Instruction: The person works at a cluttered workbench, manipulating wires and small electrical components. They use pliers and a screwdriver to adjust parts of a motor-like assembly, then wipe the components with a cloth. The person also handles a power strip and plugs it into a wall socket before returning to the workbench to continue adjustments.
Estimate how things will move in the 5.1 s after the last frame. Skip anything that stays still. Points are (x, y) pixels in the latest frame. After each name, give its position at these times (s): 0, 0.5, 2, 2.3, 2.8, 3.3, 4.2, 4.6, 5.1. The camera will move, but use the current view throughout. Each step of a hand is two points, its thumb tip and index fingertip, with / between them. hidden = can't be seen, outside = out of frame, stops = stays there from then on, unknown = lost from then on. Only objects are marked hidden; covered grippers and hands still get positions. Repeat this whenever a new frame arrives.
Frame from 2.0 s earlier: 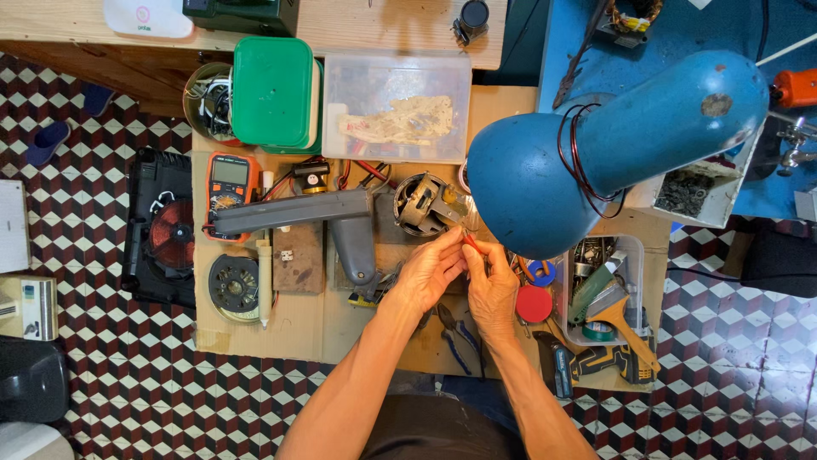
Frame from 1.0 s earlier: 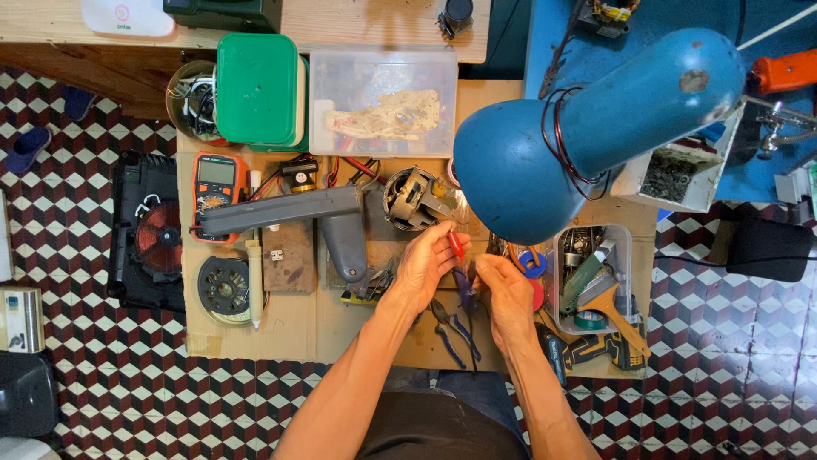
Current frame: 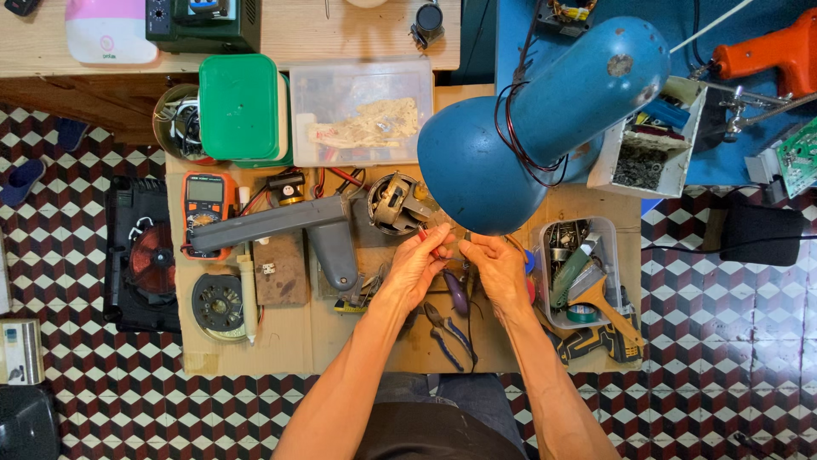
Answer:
black test cable with red alligator clip: (453, 239) (453, 241) (451, 244) (452, 242) (456, 243) (456, 245) (456, 243) (484, 294) (624, 293)
left hand: (443, 226)/(448, 235) (442, 228)/(450, 238) (445, 230)/(452, 237) (444, 228)/(451, 235) (449, 230)/(455, 238) (449, 232)/(451, 238) (444, 227)/(454, 235) (453, 234)/(456, 224) outside/(661, 425)
right hand: (466, 245)/(469, 238) (463, 245)/(463, 245) (461, 246)/(456, 243) (462, 246)/(455, 250) (465, 247)/(459, 252) (463, 248)/(460, 252) (472, 252)/(463, 242) (511, 393)/(512, 400) (702, 367)/(690, 347)

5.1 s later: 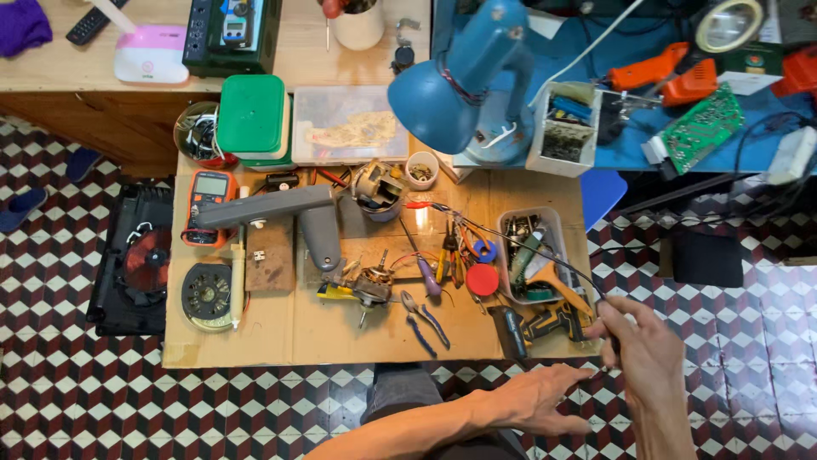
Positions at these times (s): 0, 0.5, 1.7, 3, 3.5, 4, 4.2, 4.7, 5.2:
black test cable with red alligator clip: (543, 253) (700, 297) outside (628, 261) (585, 216) outside hidden hidden hidden
left hand: (578, 415)/(583, 374) (663, 264)/(689, 274) (814, 225)/outside (559, 240)/(566, 238) (565, 219)/(581, 220) outside outside unknown
right hand: (602, 306)/(601, 299) (698, 440)/(654, 437) outside/(762, 313) (708, 298)/(701, 259) (769, 252)/(741, 230) outside outside unknown

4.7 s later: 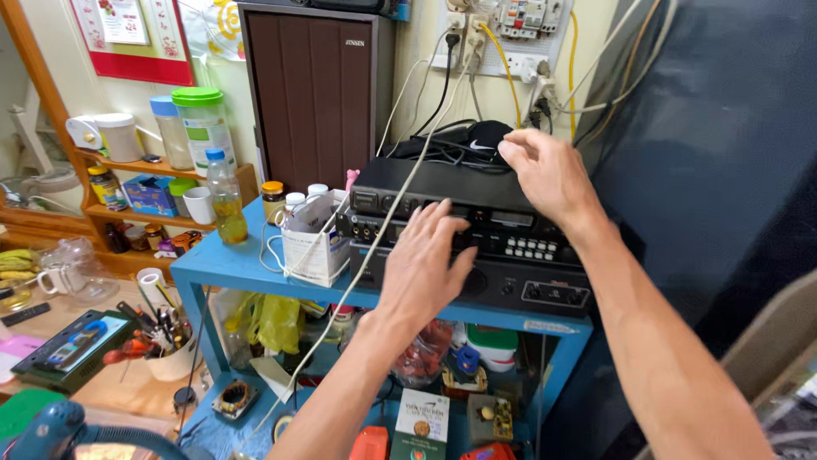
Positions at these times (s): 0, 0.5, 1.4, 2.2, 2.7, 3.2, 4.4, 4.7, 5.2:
black power strip: hidden hidden (490, 121) (371, 371) (357, 441) (254, 443) (456, 139) stops
white plug with cord: (476, 34) (476, 34) (476, 34) (476, 34) (476, 34) (476, 34) (492, 25) (491, 28) (487, 23)
left hand: (472, 250)/(460, 222) (490, 204)/(459, 195) (487, 204)/(465, 205) (451, 304)/(502, 328) outside/(389, 431) (242, 428)/(279, 414) (454, 114)/(460, 143) (453, 114)/(457, 145) (453, 115)/(456, 138)
right hand: (505, 146)/(508, 138) (470, 136)/(466, 126) (511, 131)/(525, 109) (435, 442)/(434, 381) outside/(399, 449) (458, 252)/(474, 239) (500, 50)/(494, 42) (491, 52)/(494, 44) (503, 23)/(494, 24)

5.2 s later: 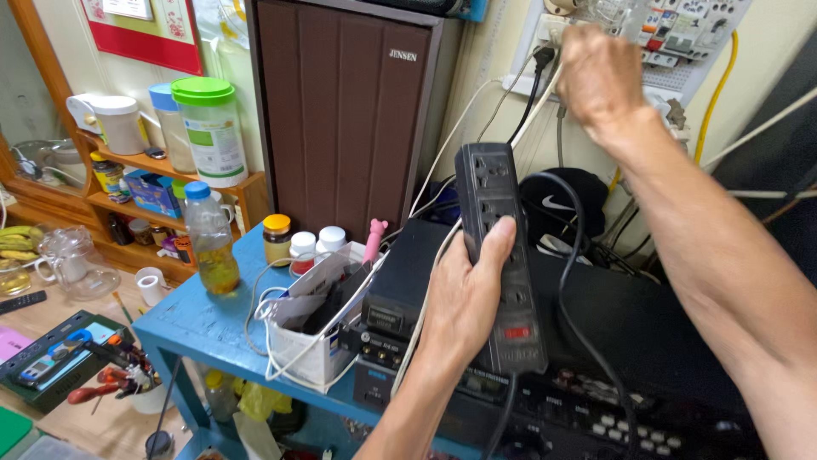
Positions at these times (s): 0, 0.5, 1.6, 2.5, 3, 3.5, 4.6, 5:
black power strip: (500, 256) (315, 450) outside outside outside outside outside outside
white plug with cord: (571, 45) (585, 175) outside outside outside outside outside (210, 454)
left hand: (503, 221)/(502, 242) (283, 439)/(353, 421) outside outside outside outside outside (172, 459)/(220, 455)
right hand: (592, 45)/(578, 43) (531, 162)/(535, 173) outside outside (465, 453)/(466, 412) (328, 125)/(329, 114) (256, 432)/(264, 410) outside/(254, 457)

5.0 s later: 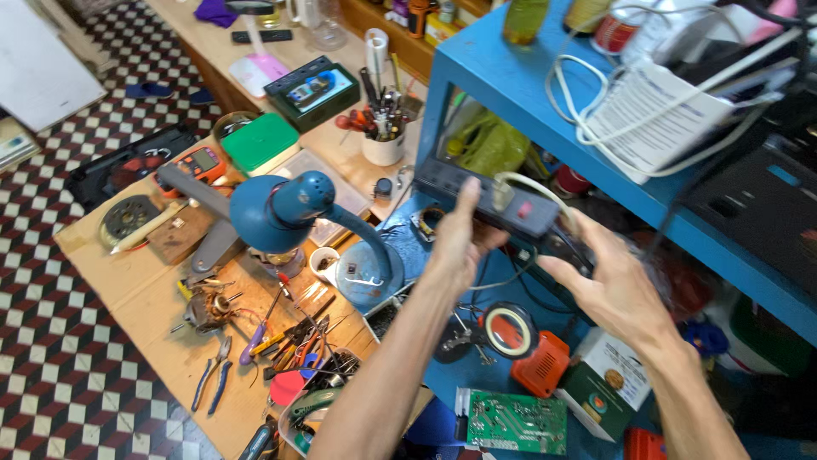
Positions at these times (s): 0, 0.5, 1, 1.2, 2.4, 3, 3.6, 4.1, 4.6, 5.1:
black power strip: (488, 199) (495, 231) (469, 230) (466, 228) (460, 225) (455, 218) (449, 239) (444, 247) stops
white plug with cord: (502, 192) (516, 233) (490, 231) (487, 228) (483, 233) (494, 232) (473, 247) (463, 254) stops
flat beige card: (466, 210) (466, 210) (466, 210) (466, 210) (466, 210) (466, 210) (466, 210) (472, 221) (433, 204) hidden
left hand: (469, 183)/(498, 200) (490, 218)/(502, 239) (465, 220)/(476, 234) (465, 219)/(476, 232) (462, 218)/(466, 228) (473, 217)/(466, 213) (451, 231)/(450, 240) (444, 234)/(432, 247) stops
right hand: (545, 261)/(566, 205) (578, 283)/(578, 270) (639, 288)/(630, 297) (616, 268)/(610, 257) (737, 180)/(717, 178) (633, 236)/(618, 243) (543, 235)/(533, 236) (470, 208)/(486, 209) (453, 209)/(457, 196) (440, 235)/(447, 189)

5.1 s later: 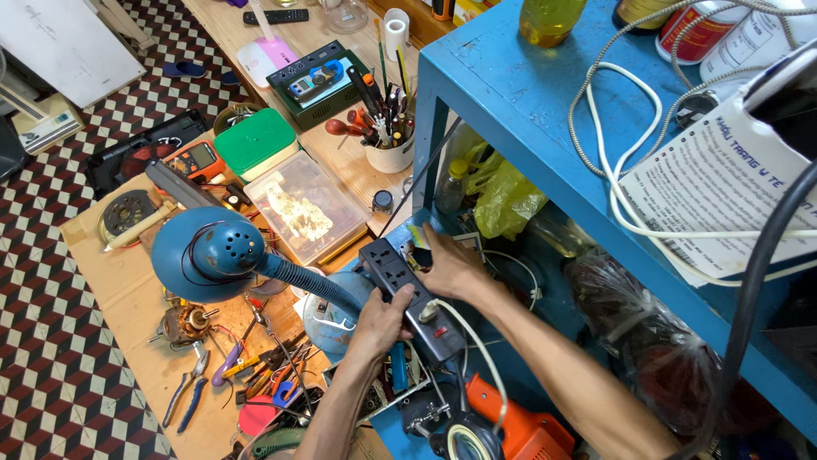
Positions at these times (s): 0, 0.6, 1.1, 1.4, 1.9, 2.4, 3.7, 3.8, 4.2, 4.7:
black power strip: (412, 299) (447, 284) (447, 266) (440, 260) (429, 253) (401, 232) (418, 235) (421, 232) (411, 246) (411, 246)
white plug with cord: (429, 310) (460, 296) (466, 275) (456, 276) (455, 267) (435, 226) (452, 218) (452, 215) (436, 233) (436, 233)
small transformer with yellow tape: (420, 252) (529, 255) (531, 269) stops
left hand: (410, 286)/(403, 294) (438, 275)/(441, 282) (442, 261)/(425, 258) (437, 282)/(411, 248) (455, 304)/(460, 254) (451, 258)/(425, 220) (463, 240)/(444, 214) (459, 240)/(445, 215) (429, 269)/(422, 236) outside
right hand: (415, 279)/(432, 222) (513, 285)/(533, 226) (522, 292)/(533, 236) (523, 287)/(541, 236) (714, 419)/(709, 403) outside outside outside outside outside

